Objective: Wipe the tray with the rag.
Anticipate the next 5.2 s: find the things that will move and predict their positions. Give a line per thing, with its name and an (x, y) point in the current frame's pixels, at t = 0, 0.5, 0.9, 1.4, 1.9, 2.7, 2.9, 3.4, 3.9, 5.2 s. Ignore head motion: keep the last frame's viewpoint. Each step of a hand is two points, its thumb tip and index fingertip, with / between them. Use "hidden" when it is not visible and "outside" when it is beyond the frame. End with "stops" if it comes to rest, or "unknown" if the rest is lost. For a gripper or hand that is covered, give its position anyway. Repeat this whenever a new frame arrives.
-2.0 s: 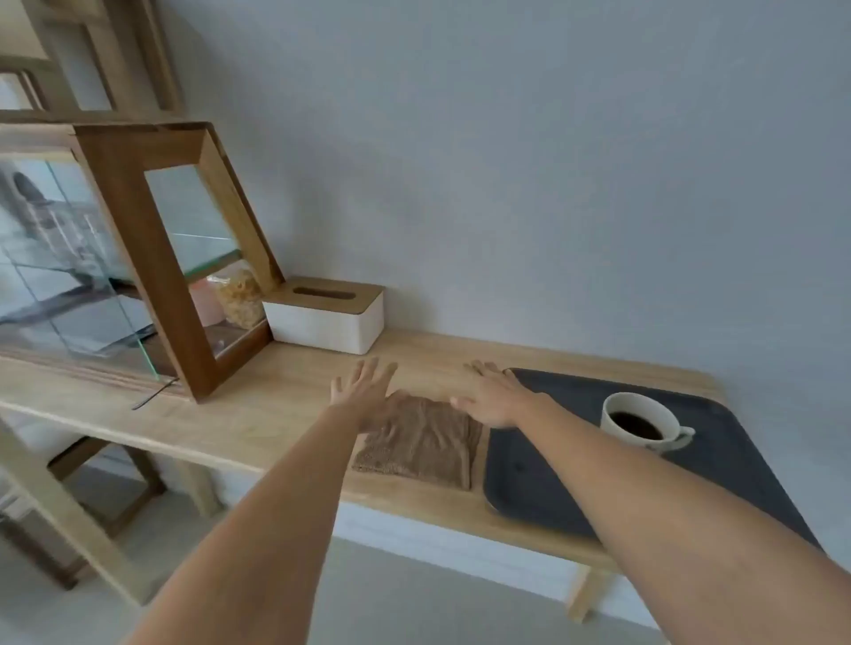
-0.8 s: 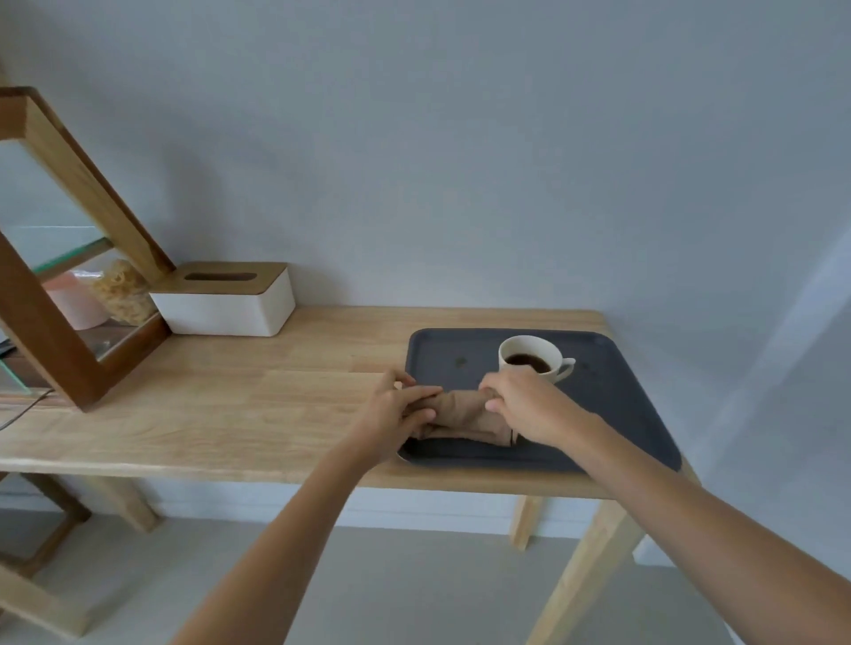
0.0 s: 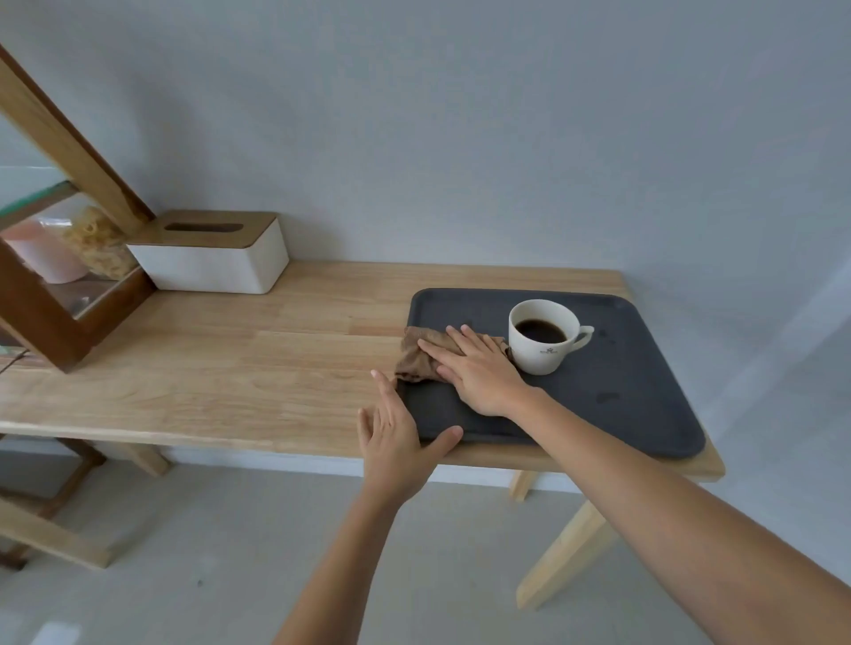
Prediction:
brown rag: (445, 354) (442, 306) (448, 331) (486, 392) (618, 407) (639, 405) (639, 405) (639, 405) (639, 405) (550, 330)
white coffee cup: (543, 336) (543, 336) (543, 336) (543, 336) (543, 336) (545, 336) (539, 336) (453, 335) (443, 338) (443, 338)
left hand: (458, 422)/(370, 370) (454, 421)/(378, 368) (458, 421)/(379, 369) (458, 422)/(382, 365) (454, 421)/(387, 368) (538, 349)/(515, 320) (524, 346)/(514, 320) (435, 345)/(433, 320) (442, 365)/(399, 338) (510, 408)/(405, 364)
right hand: (441, 364)/(423, 338) (435, 309)/(421, 292) (423, 339)/(414, 312) (466, 403)/(443, 375) (595, 414)/(561, 389) (569, 357)/(570, 313) (561, 357)/(561, 315) (471, 355)/(475, 317) (483, 360)/(490, 304) (508, 345)/(490, 324)

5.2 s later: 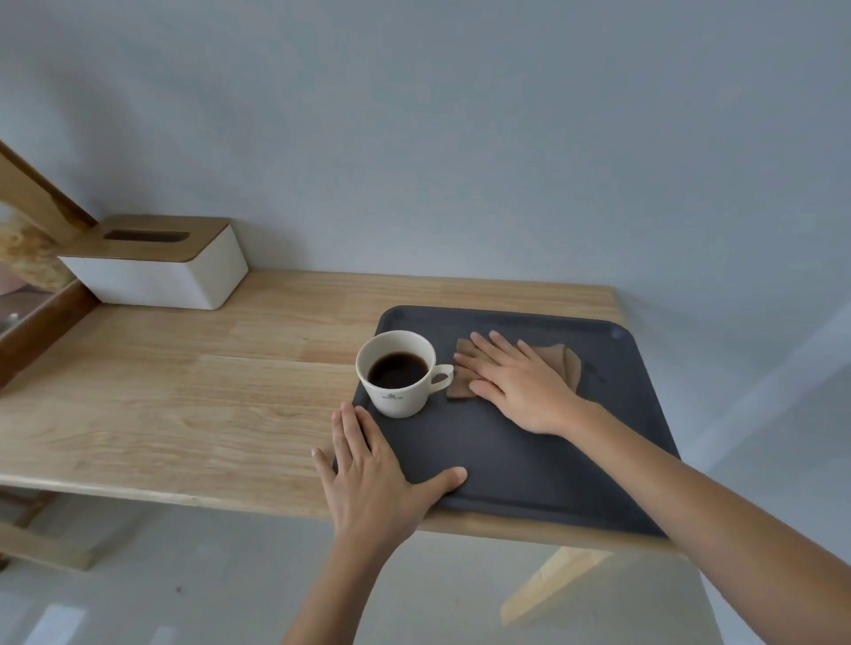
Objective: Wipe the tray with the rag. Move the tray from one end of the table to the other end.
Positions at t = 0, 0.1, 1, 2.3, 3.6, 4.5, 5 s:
brown rag: (516, 370) (546, 406) (587, 365) (608, 373) (579, 460) (225, 413) (252, 418)
left hand: (463, 466)/(352, 403) (463, 465)/(353, 404) (469, 466)/(360, 405) (470, 468)/(357, 410) (543, 445)/(526, 388) (157, 325)/(168, 334) (193, 474)/(205, 450)
right hand: (473, 379)/(456, 352) (502, 419)/(481, 384) (543, 364)/(534, 332) (569, 353)/(576, 330) (553, 411)/(543, 375) (277, 362)/(269, 372) (322, 449)/(290, 440)

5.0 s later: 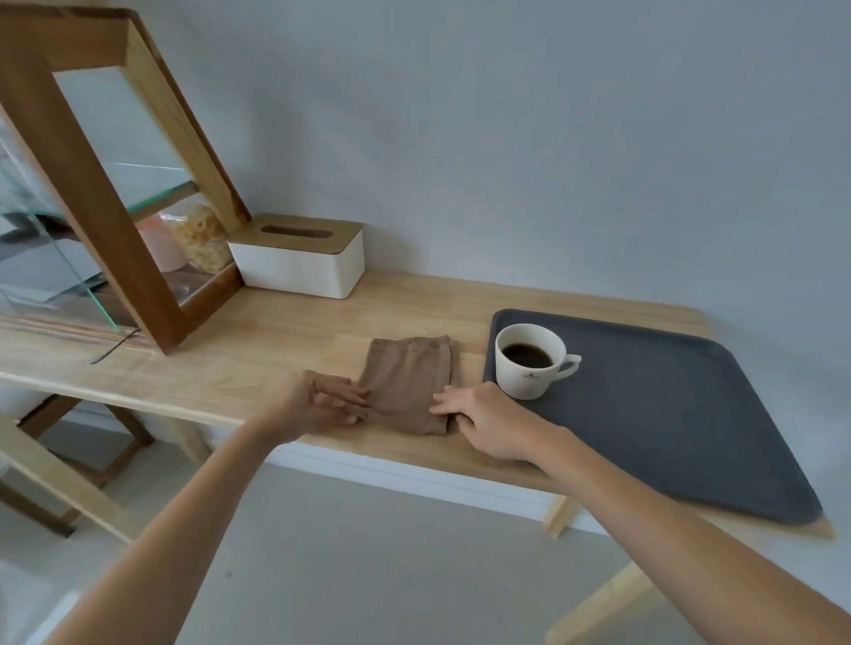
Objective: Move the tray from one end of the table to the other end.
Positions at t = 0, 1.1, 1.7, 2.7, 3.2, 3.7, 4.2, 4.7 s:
white coffee cup: (528, 360) (562, 365) (627, 363) (672, 382) outside outside hidden hidden
dark gray tray: (638, 406) (638, 406) (638, 406) (664, 425) outside outside outside outside
left hand: (354, 425)/(364, 406) (557, 394)/(532, 360) (624, 389)/(595, 356) (542, 359)/(539, 361) (822, 420)/(817, 411) outside outside outside
right hand: (465, 415)/(432, 406) (616, 375)/(607, 373) (678, 375)/(669, 370) (834, 447)/(827, 421) outside unknown

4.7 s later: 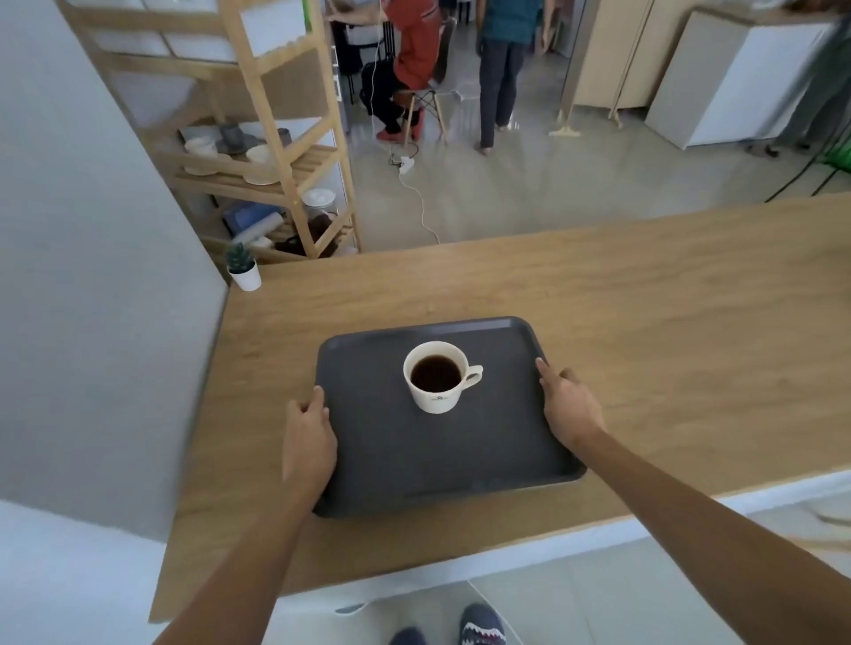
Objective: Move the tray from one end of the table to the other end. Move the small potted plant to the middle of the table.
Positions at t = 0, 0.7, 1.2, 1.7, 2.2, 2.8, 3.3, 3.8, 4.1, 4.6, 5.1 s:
small succulent in white pot: (243, 267) (243, 267) (243, 267) (243, 267) (243, 267) (243, 267) (242, 264) (305, 246) (372, 242) (469, 240) (523, 240)
left hand: (321, 409)/(314, 386) (328, 406)/(319, 386) (326, 404)/(317, 385) (323, 406)/(316, 383) (320, 409)/(315, 387) (224, 319)/(232, 318) (237, 281)/(237, 269) (293, 255)/(298, 250) (358, 248)/(362, 244) (455, 242)/(460, 239) (507, 243)/(512, 241)
right hand: (549, 381)/(540, 357) (533, 372)/(527, 351) (530, 369)/(524, 350) (526, 369)/(519, 352) (521, 355)/(520, 337) (357, 273)/(351, 272) (267, 275)/(265, 269) (325, 255)/(320, 254) (387, 252)/(384, 252) (482, 255)/(477, 250) (534, 256)/(530, 248)

